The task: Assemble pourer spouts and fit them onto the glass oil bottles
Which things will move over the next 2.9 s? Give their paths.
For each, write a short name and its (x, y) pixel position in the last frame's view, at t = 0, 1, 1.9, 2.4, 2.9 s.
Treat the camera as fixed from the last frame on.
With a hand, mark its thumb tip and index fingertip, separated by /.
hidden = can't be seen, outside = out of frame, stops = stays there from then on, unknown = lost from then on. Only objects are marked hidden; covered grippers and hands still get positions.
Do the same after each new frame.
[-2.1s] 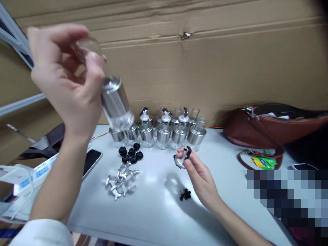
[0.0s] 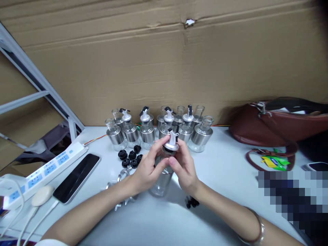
silver pourer spout with black lever: (172, 142) (170, 144) (171, 145) (170, 145) (103, 101)
glass oil bottle with steel sleeve: (162, 176) (163, 175) (166, 177) (166, 177) (124, 131)
left hand: (168, 159)/(169, 137) (167, 157)/(165, 144) (172, 160)/(158, 127) (169, 159)/(165, 131) (123, 114)/(95, 88)
right hand: (168, 155)/(165, 140) (173, 156)/(164, 144) (166, 157)/(171, 133) (168, 153)/(168, 133) (196, 133)/(190, 119)

